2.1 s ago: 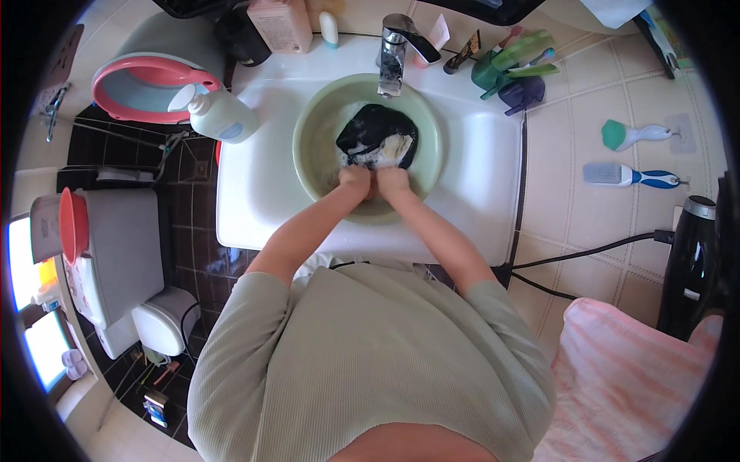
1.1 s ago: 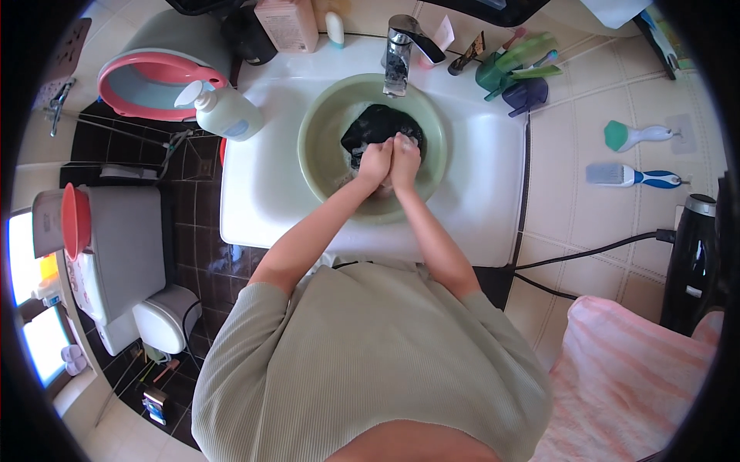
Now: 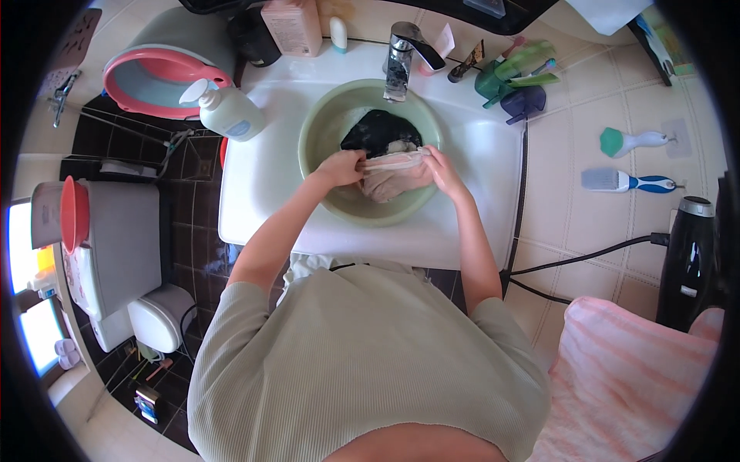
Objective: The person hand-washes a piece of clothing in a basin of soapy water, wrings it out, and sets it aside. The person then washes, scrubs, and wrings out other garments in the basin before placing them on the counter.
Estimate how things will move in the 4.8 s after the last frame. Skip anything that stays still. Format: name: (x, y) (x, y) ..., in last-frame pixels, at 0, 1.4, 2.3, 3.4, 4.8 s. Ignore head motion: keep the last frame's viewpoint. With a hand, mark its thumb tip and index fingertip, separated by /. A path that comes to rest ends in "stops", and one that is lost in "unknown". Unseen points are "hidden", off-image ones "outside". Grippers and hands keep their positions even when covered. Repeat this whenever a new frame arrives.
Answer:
pink underwear: (393, 176) (379, 169) (375, 180) (363, 170) (369, 183)
left hand: (360, 174)/(361, 166) (377, 138)/(382, 154) (367, 155)/(371, 169) (344, 146)/(348, 142) (373, 147)/(376, 160)
right hand: (420, 155)/(419, 151) (382, 148)/(376, 157) (389, 137)/(386, 149) (389, 172)/(391, 167) (379, 145)/(375, 156)

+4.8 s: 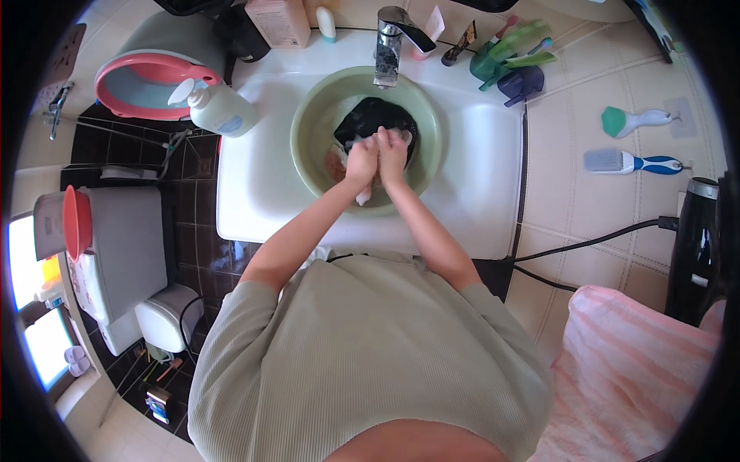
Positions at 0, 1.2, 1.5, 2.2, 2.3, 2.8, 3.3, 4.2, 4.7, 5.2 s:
pink underwear: (365, 172) (370, 177) (367, 182) (370, 163) (371, 167) (363, 165) (369, 157) (373, 168) (375, 157) (368, 170)
left hand: (368, 136)/(372, 149) (356, 182)/(358, 174) (366, 178)/(365, 171) (371, 130)/(380, 137) (372, 129)/(380, 138) (363, 124)/(370, 136) (347, 161)/(349, 146) (362, 177)/(359, 171) (366, 140)/(367, 149) (370, 136)/(378, 150)
right hand: (373, 133)/(370, 145) (379, 183)/(382, 176) (384, 175)/(385, 167) (375, 134)/(371, 140) (375, 129)/(372, 134) (369, 129)/(365, 137) (386, 160)/(389, 152) (377, 167)/(381, 162) (382, 146)/(386, 146) (375, 125)/(375, 137)

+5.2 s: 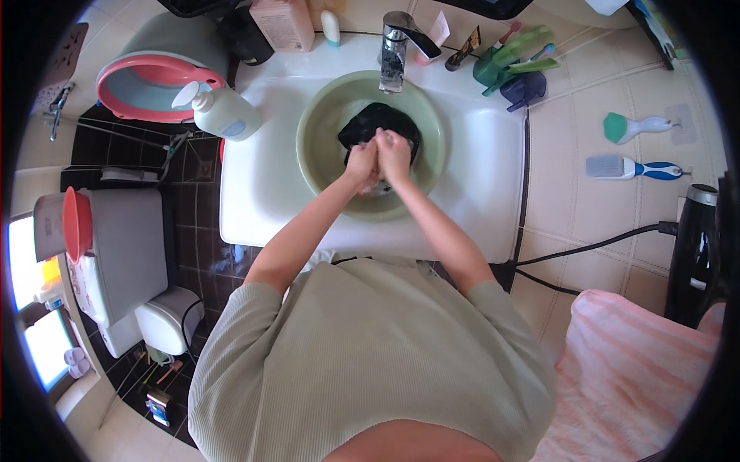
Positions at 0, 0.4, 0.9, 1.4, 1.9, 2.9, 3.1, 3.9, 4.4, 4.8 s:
pink underwear: (373, 173) (372, 165) (366, 159) (383, 139) (381, 165) (378, 184) (377, 179) (388, 152) (370, 149) (367, 157)
left hand: (376, 139)/(384, 154) (368, 136)/(360, 135) (362, 133)/(363, 130) (322, 122)/(327, 98) (342, 170)/(347, 153) (360, 198)/(368, 178) (363, 189)/(369, 171) (393, 174)/(397, 157) (362, 136)/(379, 129) (376, 158)/(380, 151)
right hand: (382, 129)/(381, 140) (400, 139)/(382, 138) (380, 169)/(390, 160) (436, 130)/(434, 117) (422, 156)/(416, 151) (386, 194)/(384, 180) (383, 179)/(385, 167) (397, 138)/(395, 123) (378, 169)/(393, 158) (398, 160)/(383, 133)

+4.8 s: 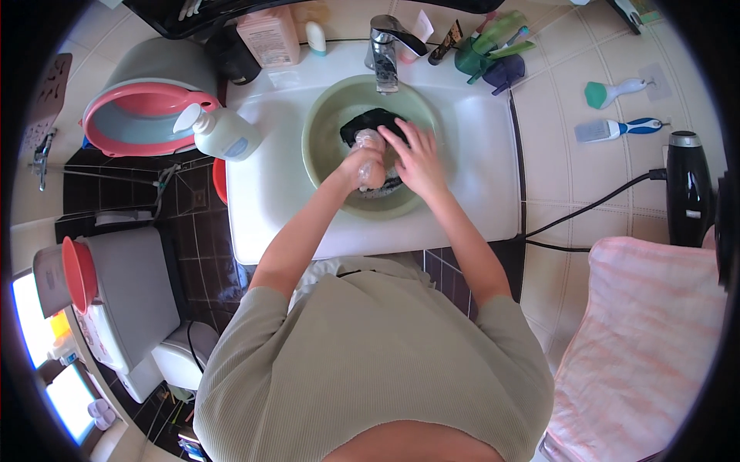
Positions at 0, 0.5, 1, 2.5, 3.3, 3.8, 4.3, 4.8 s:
pink underwear: (370, 158) (387, 163) (386, 164) (382, 160) (388, 159) (361, 147) (246, 179) (241, 179)
left hand: (379, 158)/(381, 151) (396, 179)/(400, 170) (381, 160)/(393, 149) (376, 169)/(380, 145) (374, 154)/(380, 142) (347, 156)/(348, 132) (246, 193)/(232, 177) (244, 191)/(221, 167)
right hand: (401, 157)/(385, 133) (395, 151)/(393, 144) (385, 182)/(388, 180) (382, 171)/(382, 169) (383, 178)/(385, 177) (372, 157)/(368, 130) (267, 181)/(255, 160) (268, 181)/(257, 159)

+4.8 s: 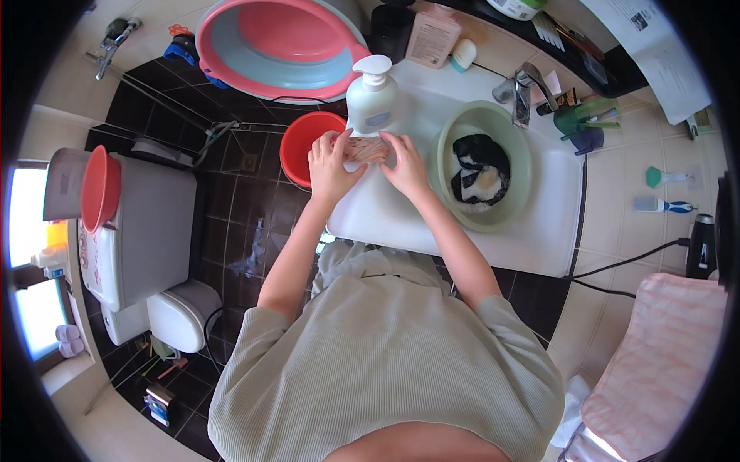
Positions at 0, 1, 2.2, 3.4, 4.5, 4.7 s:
black garment with cream lining: (480, 170) (483, 160) (491, 191) (469, 188) (483, 186) (480, 187)
left hand: (360, 163)/(351, 130) (483, 181)/(485, 164) (476, 160)/(479, 159) (464, 168)/(459, 164) (493, 147)/(492, 159) (489, 145)/(488, 156)
right hand: (384, 162)/(383, 137) (488, 170)/(495, 147) (504, 180)/(498, 181) (475, 167)/(478, 167) (499, 149)/(492, 155) (497, 150)/(489, 156)

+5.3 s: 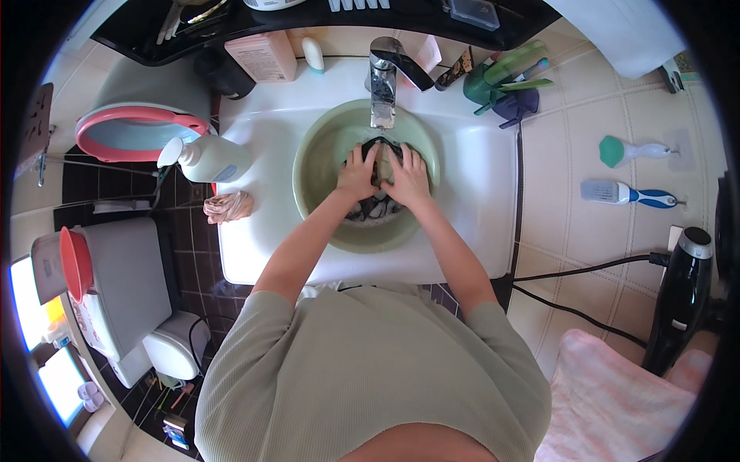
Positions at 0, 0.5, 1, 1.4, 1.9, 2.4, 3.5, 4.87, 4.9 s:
black garment with cream lining: (380, 182) (377, 199) (381, 180) (379, 188) (382, 193) (384, 178) (388, 181) (376, 193) (378, 195)
left hand: (378, 187)/(371, 145) (374, 191)/(373, 155) (372, 151)/(369, 148) (390, 146)/(385, 156) (390, 150)/(384, 167) (366, 164)/(366, 134) (380, 170)/(387, 155) (393, 146)/(390, 158) (391, 146)/(390, 160)
right hand: (386, 181)/(392, 148) (381, 189)/(390, 155) (395, 160)/(406, 154) (392, 152)/(391, 157) (392, 150)/(392, 158) (400, 175)/(402, 159) (397, 176)/(406, 155) (398, 147)/(396, 154) (397, 148)/(394, 155)

